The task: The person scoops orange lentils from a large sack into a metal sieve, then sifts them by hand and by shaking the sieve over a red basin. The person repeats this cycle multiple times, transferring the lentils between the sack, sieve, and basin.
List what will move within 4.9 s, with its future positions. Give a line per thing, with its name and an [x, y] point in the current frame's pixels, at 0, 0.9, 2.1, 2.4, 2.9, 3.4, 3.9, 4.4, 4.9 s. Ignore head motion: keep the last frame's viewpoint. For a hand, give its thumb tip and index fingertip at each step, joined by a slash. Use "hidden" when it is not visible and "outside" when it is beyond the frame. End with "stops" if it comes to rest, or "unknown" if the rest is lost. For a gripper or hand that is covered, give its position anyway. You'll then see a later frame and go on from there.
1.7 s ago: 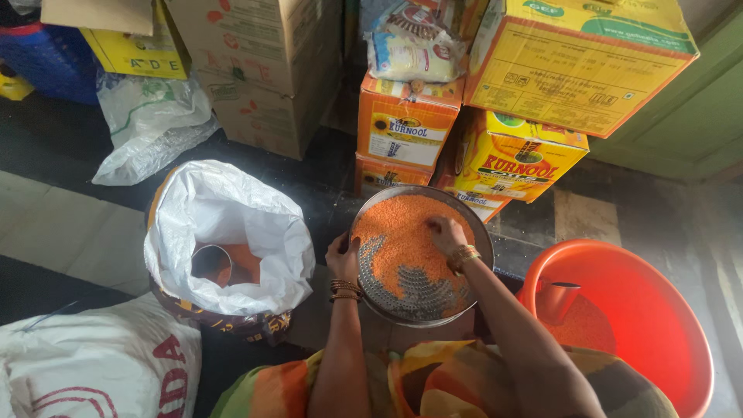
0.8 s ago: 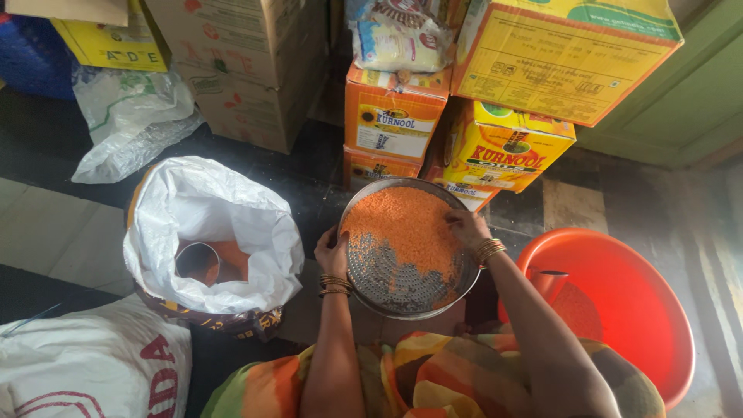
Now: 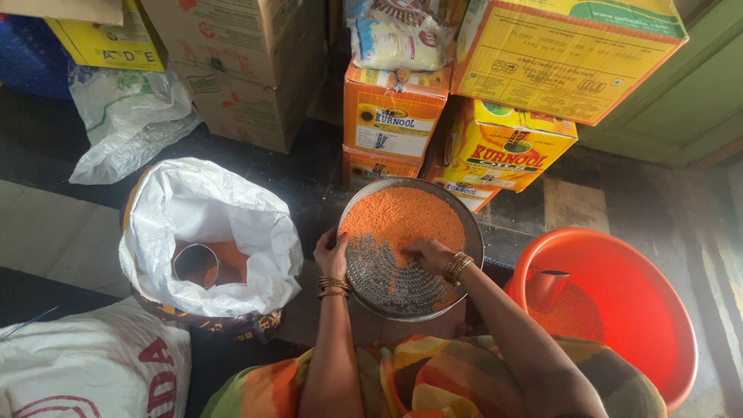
right hand: [418, 255]/[403, 250] [428, 219]/[423, 221] [433, 220]/[418, 219] [447, 215]/[435, 208] [410, 250]/[410, 245] [412, 254]/[412, 250] [435, 237]/[434, 230] [429, 262]/[416, 261] [439, 211]/[438, 195]

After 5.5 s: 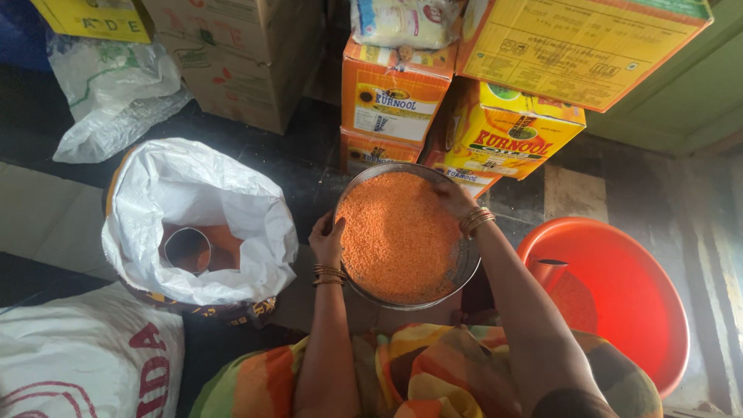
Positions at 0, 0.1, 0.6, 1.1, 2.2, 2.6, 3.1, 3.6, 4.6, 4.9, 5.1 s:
right hand: [436, 196]/[429, 191] [437, 187]/[430, 183] [364, 181]/[369, 182] [422, 233]/[414, 232] [403, 248]/[401, 243] [404, 238]/[403, 238] [415, 235]/[408, 231] [466, 214]/[467, 209] [395, 251]/[389, 244] [455, 221]/[457, 208] [437, 218]/[443, 198]

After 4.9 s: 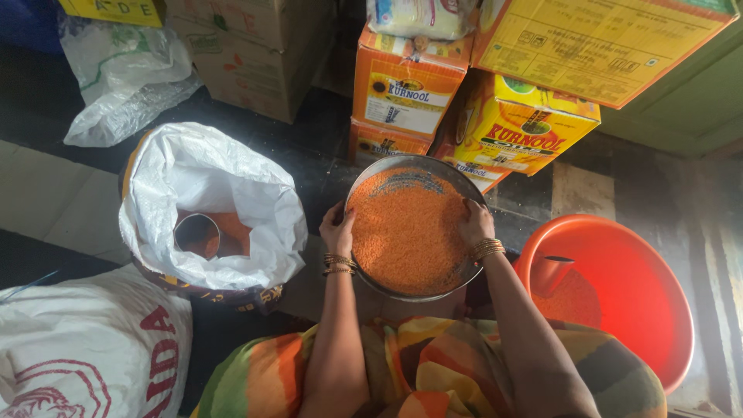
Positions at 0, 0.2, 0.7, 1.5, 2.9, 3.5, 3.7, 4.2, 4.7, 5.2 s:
round metal sieve: [417, 228] [418, 228] [418, 228] [416, 220] outside [625, 203] [509, 201] [421, 218] stops
maroon lentil sack with white lining: [212, 216] [212, 216] [212, 216] [212, 216] [212, 216] [212, 216] [212, 216] [212, 216] [234, 234] [266, 271]
left hand: [353, 209]/[344, 202] [352, 209]/[345, 203] [354, 210]/[346, 201] [361, 235]/[349, 240] [354, 249]/[328, 251] [363, 253]/[357, 252] [351, 242]/[330, 240] [152, 145]/[55, 108] [172, 225]/[158, 212] [280, 272]/[276, 267]
right hand: [464, 213]/[465, 200] [445, 209]/[452, 190] [397, 287]/[385, 282] [420, 292]/[412, 279] outside [637, 257]/[655, 260] [504, 271]/[521, 262] [415, 283]/[421, 275] [342, 289]/[331, 277] [245, 258]/[238, 251]

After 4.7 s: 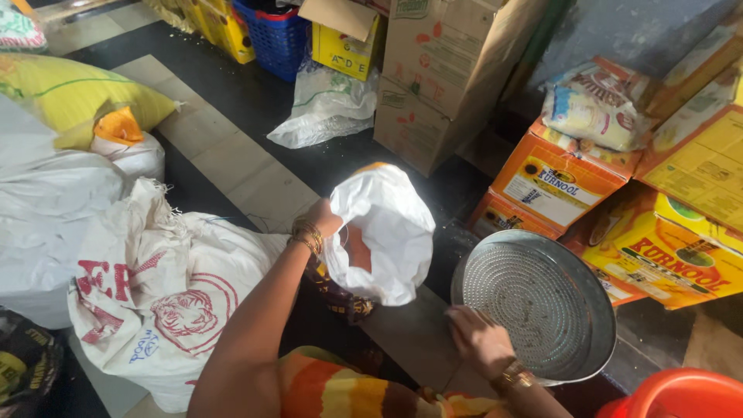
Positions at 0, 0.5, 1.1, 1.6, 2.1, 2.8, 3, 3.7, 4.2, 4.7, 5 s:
steel scooping mug: hidden hidden hidden hidden hidden hidden hidden [404, 262] [563, 290] [677, 313] [653, 316]
maroon lentil sack with white lining: [371, 244] [391, 284] [401, 278] [393, 273] [382, 258] [385, 265] [383, 266] [372, 253] [403, 259] stops
left hand: [335, 217]/[328, 204] [406, 288]/[400, 283] [428, 297]/[429, 263] [414, 268]/[404, 229] [398, 252]/[378, 226] [399, 253]/[385, 229] [398, 254]/[385, 227] [326, 219]/[304, 205] [463, 258]/[461, 217] [530, 292]/[525, 272] [463, 255]/[453, 242]
right hand: [455, 327]/[451, 312] [376, 266]/[373, 258] [419, 277]/[418, 256] [368, 256]/[375, 236] [379, 247]/[377, 228] [393, 260]/[386, 233] [396, 255]/[389, 236] [441, 260]/[436, 265] [579, 285]/[580, 274] [623, 319]/[630, 306] [612, 312]/[624, 308]

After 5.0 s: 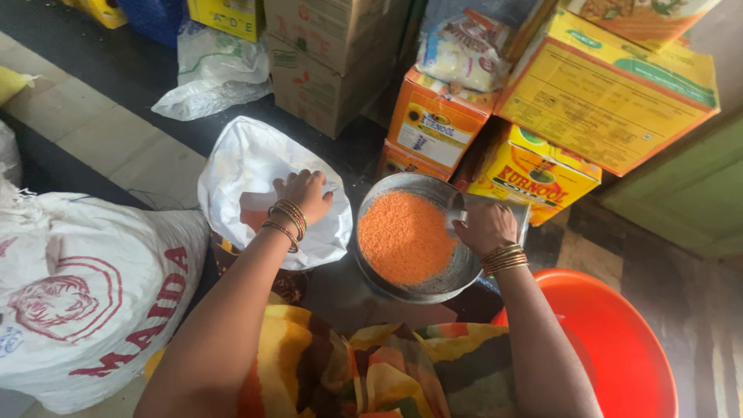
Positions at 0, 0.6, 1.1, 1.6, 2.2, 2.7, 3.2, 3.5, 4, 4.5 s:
round metal sieve: [419, 237] [419, 237] [422, 233] [410, 230] [435, 247] [433, 245] [391, 232] [450, 250] [415, 239] [393, 235]
steel scooping mug: [490, 221] [263, 227] stops
left hand: [331, 195]/[322, 185] [290, 146]/[275, 128] [357, 210]/[349, 183] [345, 232]/[342, 206] [379, 234]/[368, 216] [387, 231]/[376, 213] [327, 233]/[323, 222] [398, 244]/[386, 228] [358, 230]/[349, 214] [329, 234]/[328, 223]
right hand: [455, 222]/[466, 217] [323, 210]/[317, 195] [465, 218]/[466, 209] [470, 236]/[487, 212] [485, 261]/[492, 250] [494, 267]/[494, 263] [459, 254]/[470, 243] [507, 270]/[509, 267] [484, 258]/[485, 243] [463, 256]/[473, 247]

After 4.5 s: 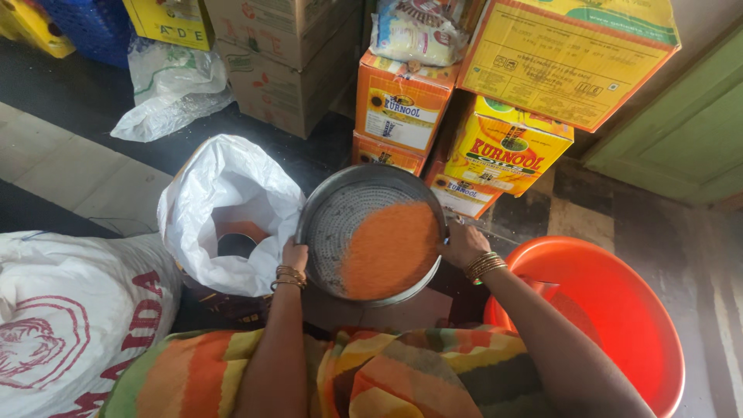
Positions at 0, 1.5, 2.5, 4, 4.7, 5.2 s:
round metal sieve: [371, 235] [366, 233] [410, 234] [397, 231] [402, 227] [399, 233]
left hand: [306, 244]/[304, 233] [301, 243]/[301, 232] [353, 238]/[343, 220] [339, 243]/[329, 226] [340, 207]/[330, 203] [346, 213]/[343, 201]
right hand: [441, 246]/[450, 236] [434, 244]/[444, 235] [471, 249]/[479, 243] [461, 244]/[470, 244] [386, 245]/[375, 225] [416, 215]/[414, 210]

